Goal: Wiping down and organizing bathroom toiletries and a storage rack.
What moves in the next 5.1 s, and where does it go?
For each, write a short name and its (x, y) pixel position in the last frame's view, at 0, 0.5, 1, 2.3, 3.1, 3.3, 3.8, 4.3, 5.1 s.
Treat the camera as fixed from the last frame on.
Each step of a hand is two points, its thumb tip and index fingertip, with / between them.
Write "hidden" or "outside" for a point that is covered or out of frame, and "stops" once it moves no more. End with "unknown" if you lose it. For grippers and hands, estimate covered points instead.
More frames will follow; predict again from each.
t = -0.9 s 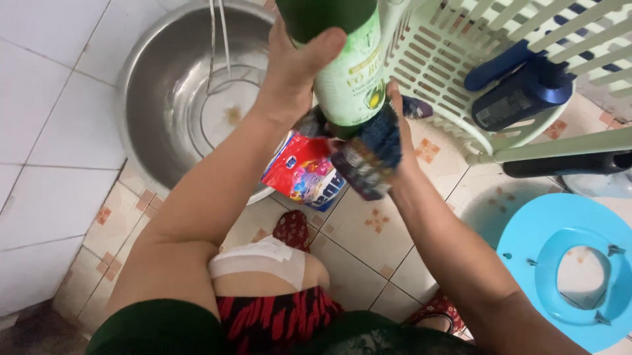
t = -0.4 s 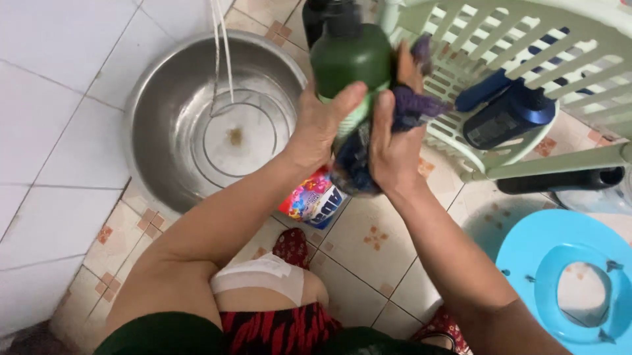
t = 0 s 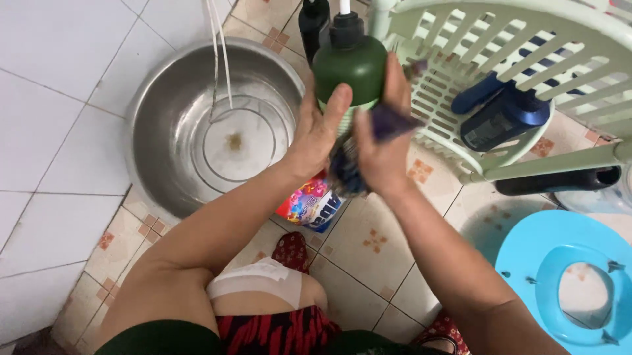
green pump bottle: (351, 89) (365, 99) (359, 127) (366, 139) (354, 118) (356, 117) (365, 123) (345, 112) (341, 106)
dark multicolored knitted cloth: (373, 133) (412, 116) (401, 113) (433, 109) (409, 123) (393, 130) (425, 116) (382, 157) (367, 183)
left hand: (343, 89)/(339, 57) (370, 123)/(350, 77) (383, 153)/(363, 97) (378, 151)/(371, 96) (371, 146)/(348, 86) (374, 134)/(346, 79) (380, 136)/(369, 84) (354, 106)/(340, 61) (365, 126)/(323, 57)
right hand: (357, 101)/(388, 57) (392, 106)/(406, 64) (384, 111)/(388, 80) (446, 76)/(455, 47) (383, 127)/(380, 118) (371, 113)/(394, 88) (408, 102)/(412, 91) (374, 116)/(376, 89) (383, 113)/(354, 125)

